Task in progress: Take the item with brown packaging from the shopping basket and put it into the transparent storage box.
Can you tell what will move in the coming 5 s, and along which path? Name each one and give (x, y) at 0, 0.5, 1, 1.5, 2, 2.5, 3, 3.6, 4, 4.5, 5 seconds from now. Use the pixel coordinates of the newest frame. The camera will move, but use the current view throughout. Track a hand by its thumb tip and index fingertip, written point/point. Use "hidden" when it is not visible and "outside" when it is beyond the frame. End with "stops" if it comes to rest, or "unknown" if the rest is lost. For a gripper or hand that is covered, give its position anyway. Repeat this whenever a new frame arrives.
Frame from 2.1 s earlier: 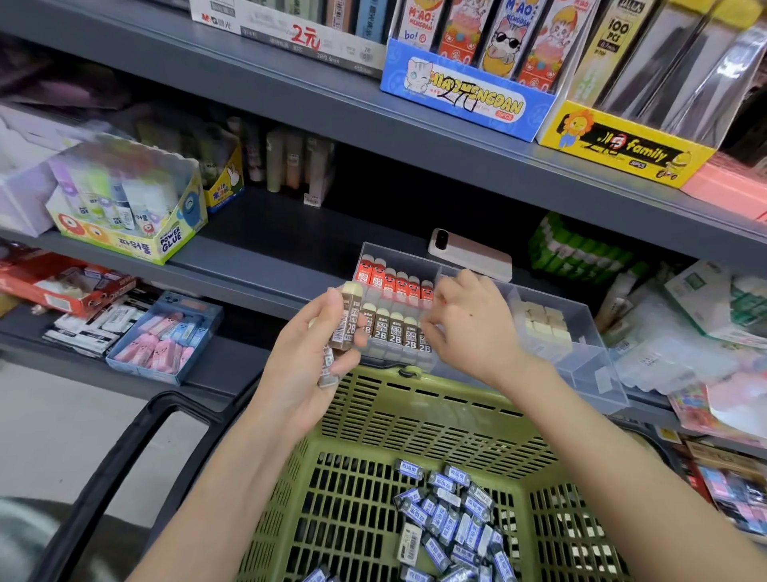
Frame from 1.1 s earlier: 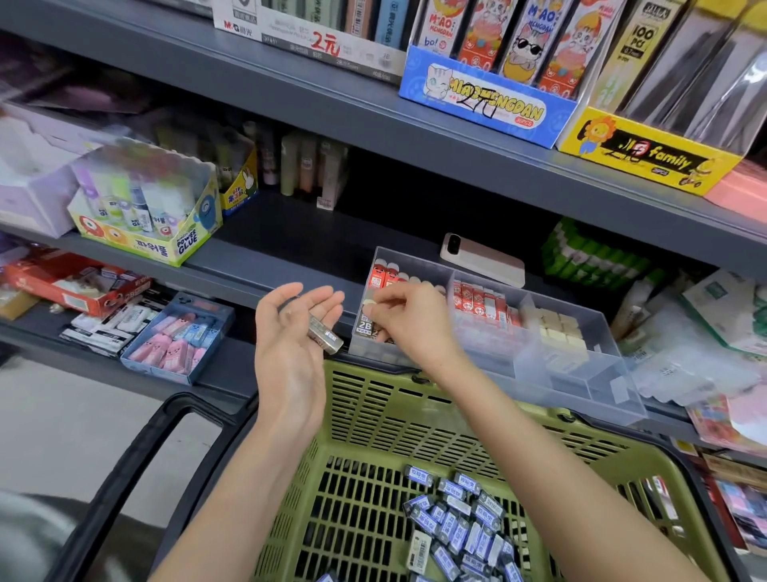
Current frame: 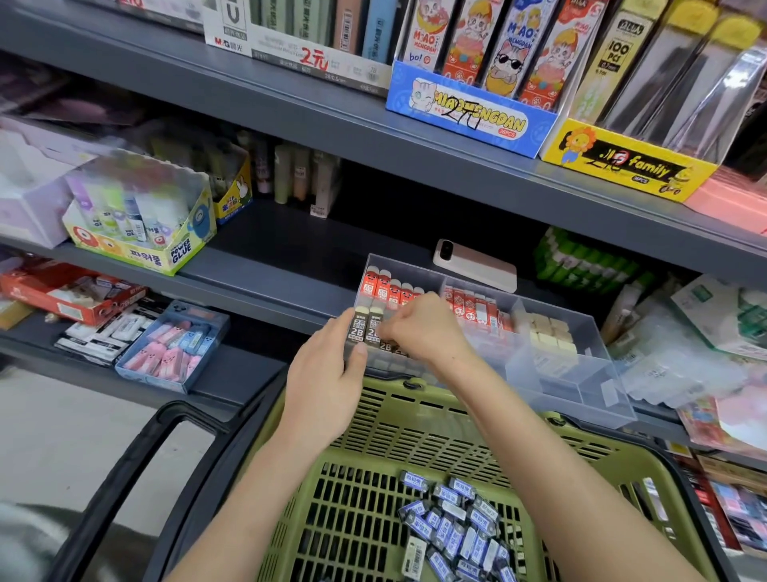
bunch of brown 2B erasers: hidden hidden hidden hidden hidden (335, 527) (353, 529) (370, 530) (398, 539) (380, 509) (382, 514)
left hand: (361, 338)/(355, 299) (354, 340)/(359, 305) (311, 433)/(322, 404) (314, 438)/(328, 409) (321, 440)/(330, 415) (354, 474)/(366, 462) outside (379, 502)/(388, 512) (445, 521)/(424, 505) (399, 506)/(410, 474) (425, 489)/(416, 491)
right hand: (384, 328)/(390, 342) (399, 367)/(396, 375) outside outside/(336, 553) (347, 555)/(354, 550) outside outside/(378, 574) (413, 526)/(420, 544) (407, 552)/(413, 523) outside (424, 566)/(423, 567)

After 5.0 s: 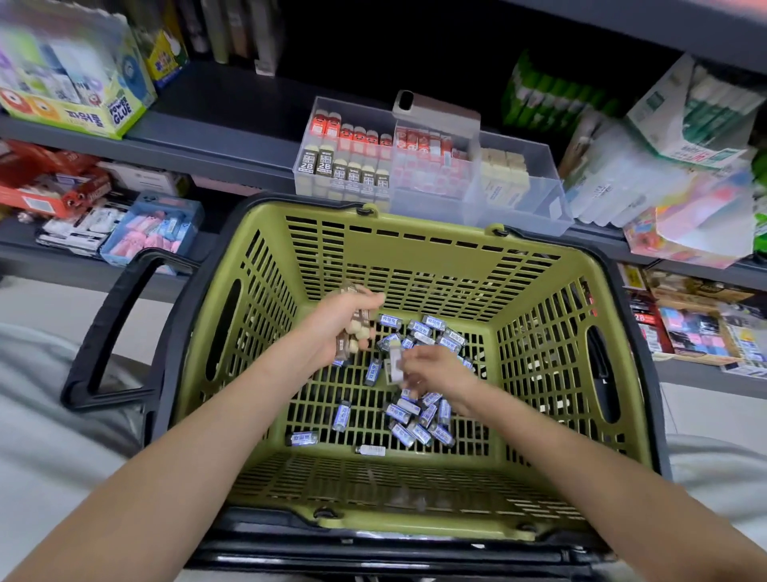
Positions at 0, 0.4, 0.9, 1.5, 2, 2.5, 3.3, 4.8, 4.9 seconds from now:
bunch of brown 2B erasers: (352, 326) (368, 319) (355, 300) (385, 266) (445, 189) (440, 198) (428, 203) (290, 139) (292, 139)
cream white eraser: (393, 371) (393, 371) (389, 368) (521, 216) (558, 153) (540, 171) hidden hidden hidden
left hand: (387, 305)/(380, 307) (404, 301)/(391, 304) (384, 267)/(378, 276) (423, 238)/(412, 240) (491, 156)/(471, 164) (485, 166)/(468, 174) (472, 164)/(473, 184) (295, 72)/(312, 88) (298, 73)/(320, 92)
right hand: (396, 369)/(395, 370) (401, 340)/(396, 337) (380, 379)/(386, 350) (540, 216)/(525, 214) (571, 141)/(568, 127) (542, 161)/(541, 164) (449, 177)/(440, 149) (297, 132)/(301, 124) (311, 124)/(312, 128)

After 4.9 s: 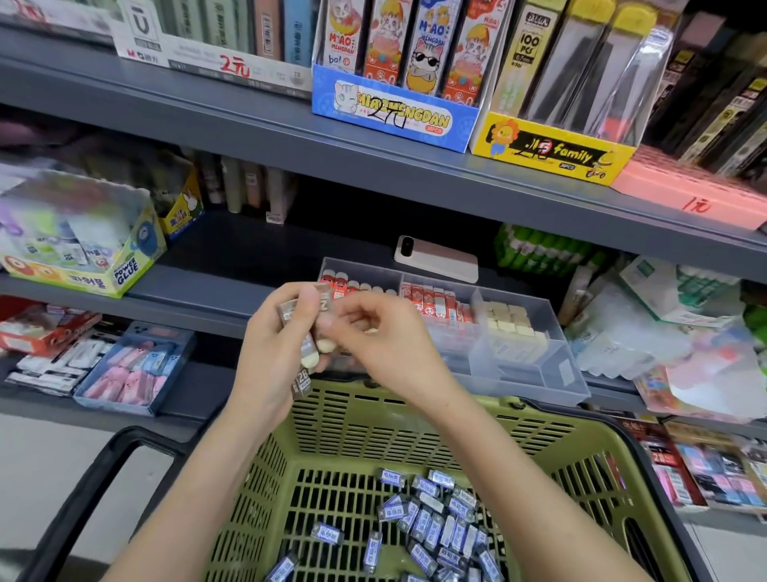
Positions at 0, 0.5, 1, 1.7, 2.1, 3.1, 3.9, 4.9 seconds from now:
bunch of brown 2B erasers: (303, 342) (292, 343) (290, 344) (299, 346) (292, 346) (308, 373) hidden (291, 369)
brown 2B eraser: (324, 306) (382, 325) (365, 335) (365, 336) (365, 336) hidden hidden hidden
brown 2B eraser: hidden hidden hidden (391, 301) (385, 332) hidden hidden hidden
brown 2B eraser: hidden hidden hidden hidden hidden (313, 342) (376, 334) (373, 336)
left hand: (315, 284)/(335, 290) (262, 277)/(301, 317) (252, 275)/(301, 314) (277, 279)/(321, 313) (273, 281)/(314, 308) (297, 290)/(337, 299) (301, 293)/(338, 304) (256, 283)/(300, 293)
right hand: (322, 316)/(324, 320) (376, 310)/(388, 332) (356, 317)/(366, 326) (411, 295)/(411, 295) (385, 305)/(380, 316) (308, 355)/(310, 345) (357, 323)/(375, 323) (299, 383)/(305, 390)

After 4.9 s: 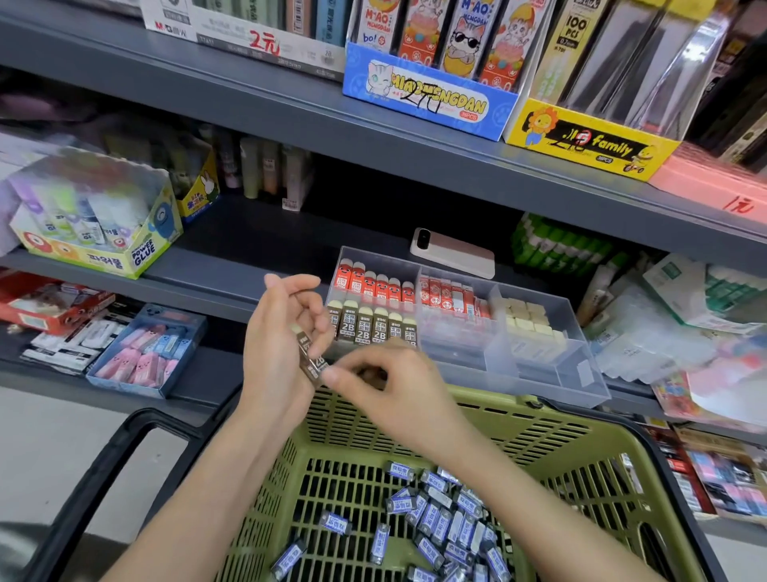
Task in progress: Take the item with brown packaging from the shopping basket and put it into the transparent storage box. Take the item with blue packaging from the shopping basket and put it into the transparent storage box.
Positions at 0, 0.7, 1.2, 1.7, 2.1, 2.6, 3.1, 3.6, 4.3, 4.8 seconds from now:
bunch of blue-labelled erasers: hidden hidden hidden hidden hidden (390, 492) (369, 520) (374, 534) (393, 511) (393, 458)
blue-labelled black eraser: hidden hidden hidden hidden hidden hidden hidden hidden (422, 481) (488, 403)
left hand: (277, 268)/(321, 281) (303, 295)/(320, 287) (324, 315)/(329, 300) (414, 465)/(422, 449) (403, 516)/(414, 479) (393, 501)/(398, 475) (393, 487)/(391, 509) (387, 488)/(404, 518) (415, 450)/(427, 491) (420, 396)/(441, 436)
right hand: (319, 372)/(323, 379) (323, 306)/(336, 327) (383, 339)/(377, 347) (458, 515)/(464, 489) outside/(453, 488) (435, 560)/(438, 511) (428, 570)/(430, 534) (431, 522)/(437, 528) (411, 514)/(413, 446) (479, 416)/(462, 400)

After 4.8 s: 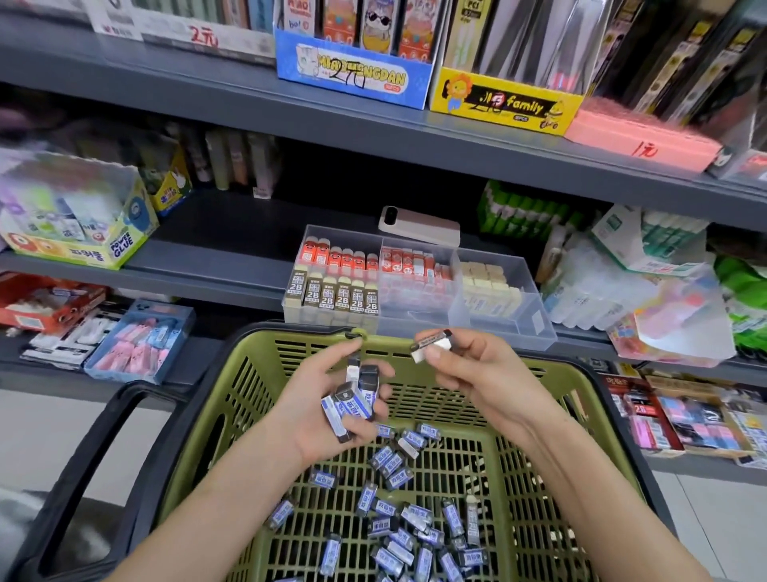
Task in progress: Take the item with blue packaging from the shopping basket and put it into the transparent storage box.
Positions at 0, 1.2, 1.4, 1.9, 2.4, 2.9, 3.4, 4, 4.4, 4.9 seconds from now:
bunch of blue-labelled erasers: (351, 398) (315, 303) (323, 308) (341, 335) (325, 323) (325, 323) (327, 331) (327, 334) (328, 336) (332, 343)
blue-labelled black eraser: (431, 344) (393, 318) hidden hidden hidden hidden hidden hidden hidden hidden
blue-labelled black eraser: hidden hidden hidden (343, 304) (395, 311) (392, 322) (392, 322) (392, 322) hidden hidden
blue-labelled black eraser: hidden hidden hidden hidden hidden hidden (337, 300) (399, 306) (394, 315) (392, 312)
left hand: (373, 345)/(393, 377) (318, 256)/(352, 279) (327, 261)/(360, 286) (347, 266)/(386, 289) (327, 270)/(362, 296) (324, 270)/(361, 296) (328, 267)/(368, 286) (330, 271)/(371, 295) (330, 271)/(370, 295) (337, 273)/(378, 301)
right hand: (423, 355)/(411, 345) (384, 317)/(395, 329) (384, 291)/(388, 315) (343, 286)/(344, 280) (383, 317)/(394, 312) (388, 298)/(396, 326) (332, 308)/(328, 294) (396, 302)/(402, 291) (403, 305)/(405, 310) (337, 323)/(330, 307)

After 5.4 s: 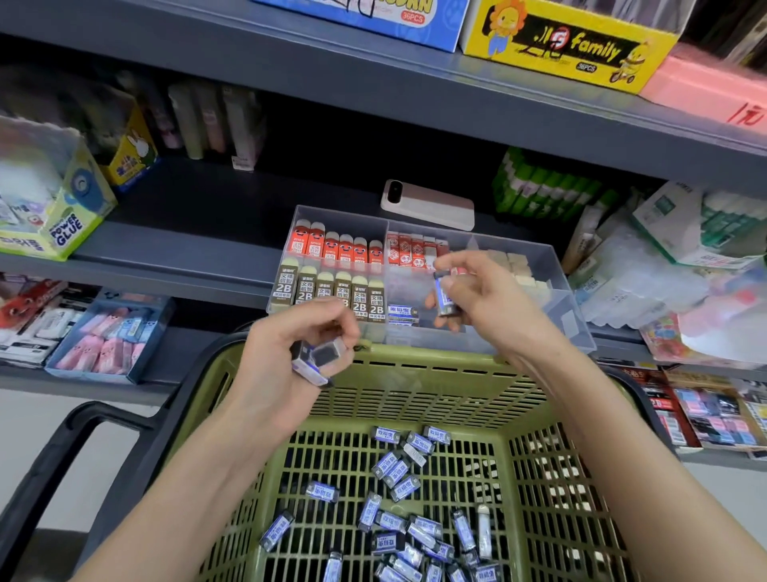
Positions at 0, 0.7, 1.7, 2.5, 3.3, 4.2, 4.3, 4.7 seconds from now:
bunch of blue-labelled erasers: (318, 359) (306, 342) (320, 346) (316, 358) (313, 356) (362, 365) (384, 361) (440, 322)
blue-labelled black eraser: (445, 295) (415, 299) (401, 300) hidden (405, 301) (405, 301) hidden hidden
blue-labelled black eraser: hidden (323, 333) (345, 327) (363, 299) hidden hidden hidden hidden
left hand: (345, 313)/(350, 337) (326, 315)/(329, 296) (338, 310)/(339, 291) (335, 293)/(346, 296) (333, 292)/(347, 296) (360, 283)/(392, 303) (374, 275)/(414, 301) (395, 274)/(433, 299)
right hand: (443, 277)/(433, 273) (428, 292)/(434, 304) (423, 292)/(440, 317) (371, 305)/(364, 288) (440, 315)/(450, 327) (392, 367)/(388, 324) (374, 392)/(371, 338) (435, 326)/(439, 310)

